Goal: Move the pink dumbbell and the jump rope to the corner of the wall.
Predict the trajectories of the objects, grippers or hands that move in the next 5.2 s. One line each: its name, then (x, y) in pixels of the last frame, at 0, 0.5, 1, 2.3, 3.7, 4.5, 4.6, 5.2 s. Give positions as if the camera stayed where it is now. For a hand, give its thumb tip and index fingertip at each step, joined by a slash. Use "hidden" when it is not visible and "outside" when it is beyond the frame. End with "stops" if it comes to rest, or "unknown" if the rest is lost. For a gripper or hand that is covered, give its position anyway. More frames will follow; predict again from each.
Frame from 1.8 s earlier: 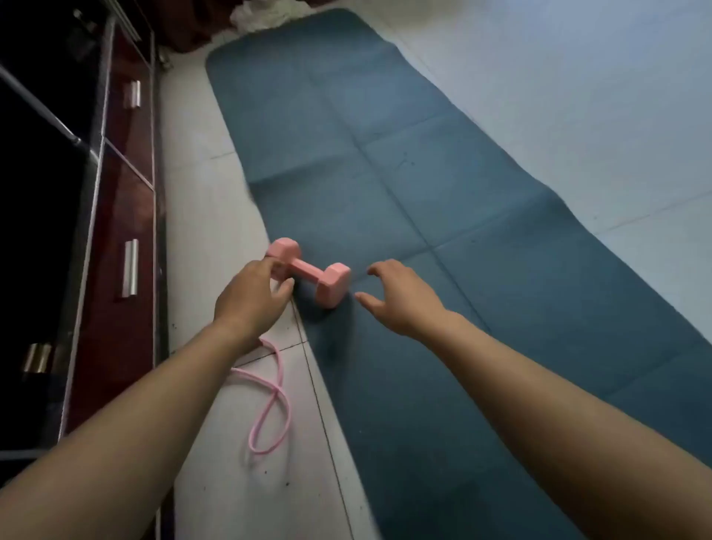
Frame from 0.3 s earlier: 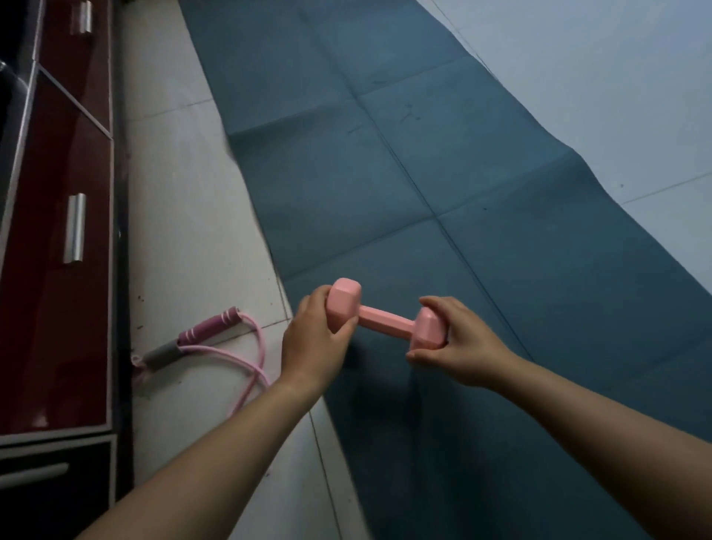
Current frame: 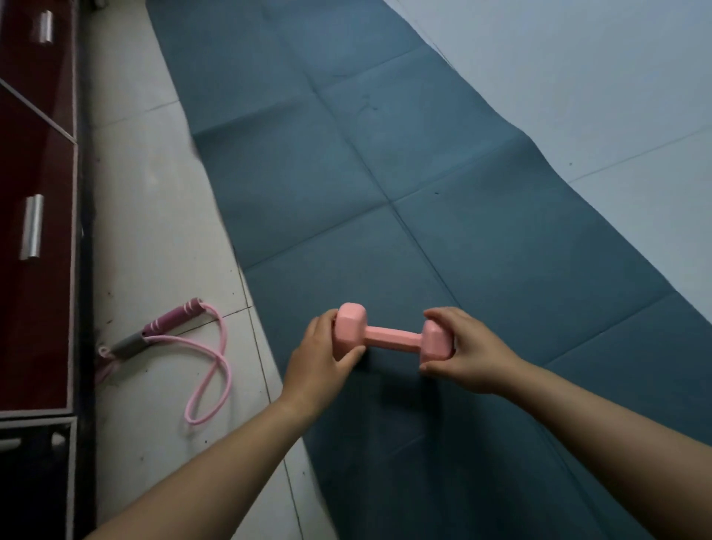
pink dumbbell: (393, 338) (394, 360) (409, 493) outside outside outside outside outside
left hand: (363, 345)/(342, 308) (369, 376)/(353, 326) (399, 530)/(359, 473) outside outside outside outside outside
right hand: (418, 367)/(420, 309) (426, 384)/(418, 323) (460, 508)/(416, 430) outside outside outside outside outside

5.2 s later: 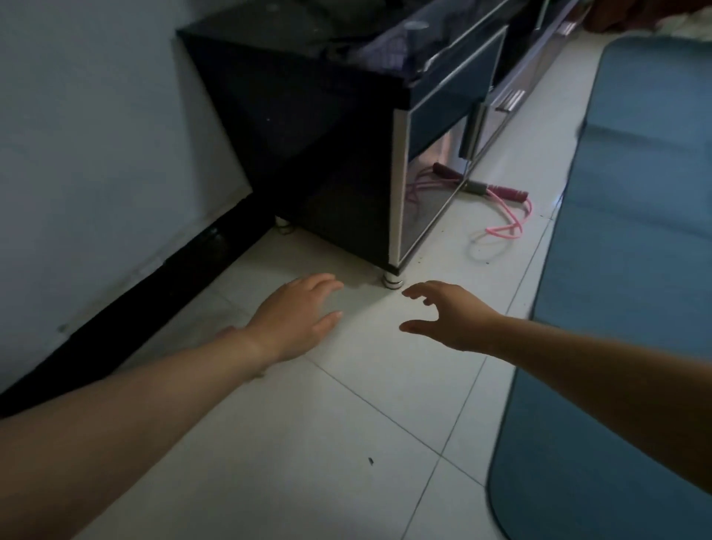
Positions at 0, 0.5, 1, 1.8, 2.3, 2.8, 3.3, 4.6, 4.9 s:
pink jump rope: (497, 202) (497, 202) (497, 202) (498, 205) (495, 229) (471, 285) (420, 303) (294, 345) (300, 349)
left hand: (343, 307)/(343, 274) (492, 267)/(484, 249) (521, 247)/(514, 236) (500, 257)/(503, 242) (507, 250)/(503, 251) (450, 320)/(452, 317) (335, 303)/(337, 303) (290, 339)/(288, 326) (298, 348)/(296, 327)
right hand: (398, 324)/(401, 290) (530, 275)/(540, 266) (572, 296)/(584, 290) (571, 310)/(586, 310) (542, 287)/(550, 277) (475, 305)/(469, 286) (411, 324)/(406, 301) (340, 361)/(343, 336) (352, 361)/(356, 336)

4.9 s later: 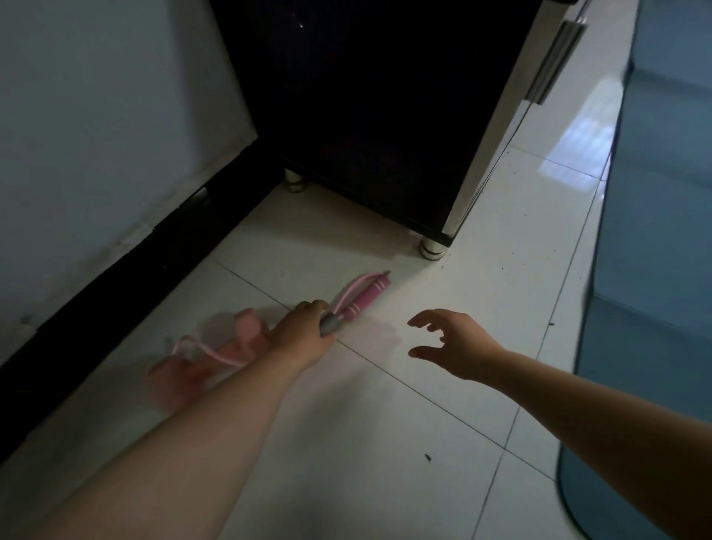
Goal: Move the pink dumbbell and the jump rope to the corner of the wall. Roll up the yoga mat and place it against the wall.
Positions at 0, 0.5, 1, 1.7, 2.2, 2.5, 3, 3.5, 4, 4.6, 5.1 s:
pink jump rope: (323, 327) (312, 317) (217, 349) (240, 299) (240, 299) (240, 299) hidden hidden hidden hidden hidden
left hand: (332, 332)/(326, 306) (313, 326)/(317, 298) (232, 351)/(218, 314) (569, 350)/(573, 318) (654, 417)/(648, 388) (698, 453)/(680, 420) (673, 454)/(673, 409) (690, 465)/(683, 416) outside outside outside
right hand: (408, 350)/(407, 320) (390, 344)/(389, 314) (355, 347)/(352, 314) outside outside outside outside outside outside outside outside

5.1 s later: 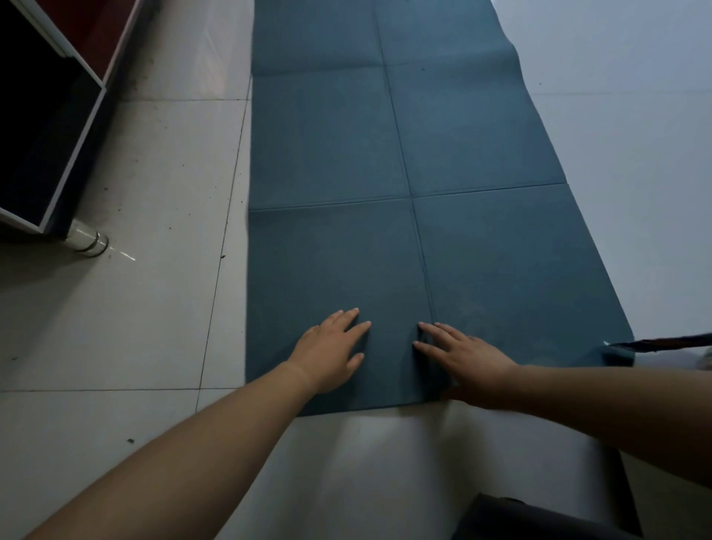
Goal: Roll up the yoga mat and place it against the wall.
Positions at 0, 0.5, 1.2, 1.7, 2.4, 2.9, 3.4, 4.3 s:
blue and green yoga mat: (406, 161) (406, 161) (399, 137) (400, 136) (405, 154) (407, 164) (395, 155) (343, 127)
left hand: (363, 350)/(368, 313) (361, 353)/(368, 317) (387, 299)/(379, 290) (362, 259)/(359, 242) (360, 251)/(364, 224) (369, 302)/(378, 257) (348, 271)/(362, 244) (253, 286)/(261, 244)
right hand: (434, 391)/(409, 334) (434, 397)/(410, 340) (442, 282)/(439, 278) (442, 270)/(431, 248) (415, 279)/(410, 226) (419, 296)/(418, 244) (407, 284)/(404, 241) (337, 285)/(334, 250)

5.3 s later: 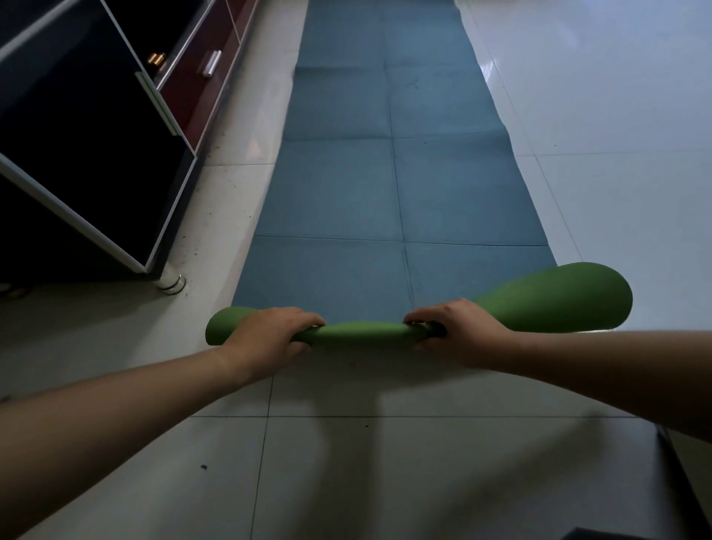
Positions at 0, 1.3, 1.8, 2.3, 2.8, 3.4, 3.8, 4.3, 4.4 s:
blue and green yoga mat: (398, 189) (399, 194) (401, 199) (402, 206) (401, 203) (403, 202) (402, 203) (399, 208) (398, 212)
left hand: (311, 340)/(326, 321) (354, 315)/(358, 290) (370, 324)/(373, 292) (368, 338)/(370, 295) (364, 353)/(368, 293) (362, 351)/(369, 306) (360, 343)/(368, 308) (354, 357)/(361, 334) (354, 366)/(360, 343)
right hand: (413, 339)/(402, 313) (409, 315)/(408, 288) (416, 319)/(422, 297) (406, 342)/(410, 298) (405, 339)/(405, 289) (410, 348)/(407, 305) (416, 344)/(413, 310) (419, 359)/(412, 332) (420, 368)/(412, 343)

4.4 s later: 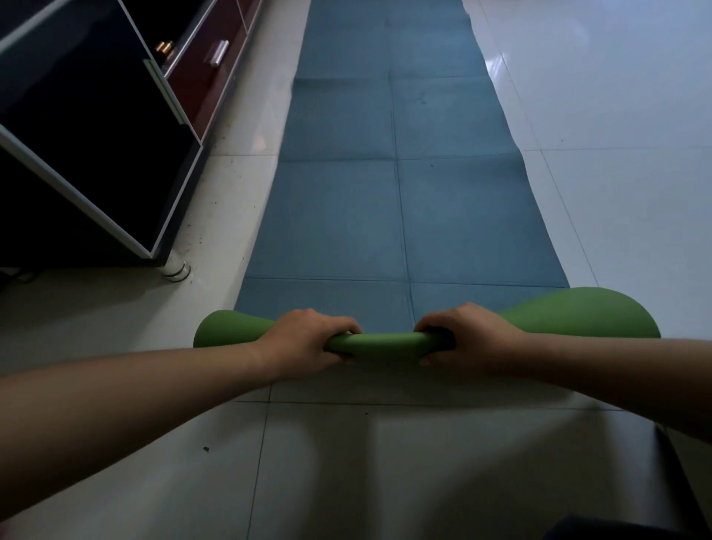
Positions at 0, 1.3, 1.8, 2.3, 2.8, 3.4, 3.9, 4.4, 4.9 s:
left hand: (354, 352)/(361, 331) (364, 323)/(380, 292) (364, 309)/(375, 283) (359, 316)/(366, 267) (355, 321)/(366, 266) (353, 308)/(364, 277) (339, 316)/(350, 299) (337, 326)/(349, 290) (356, 314)/(372, 280)
right hand: (419, 355)/(412, 331) (410, 314)/(417, 285) (410, 343)/(413, 279) (409, 304)/(415, 265) (412, 318)/(412, 269) (417, 310)/(417, 278) (416, 325)/(415, 303) (409, 329)/(407, 293) (405, 298)/(410, 260)

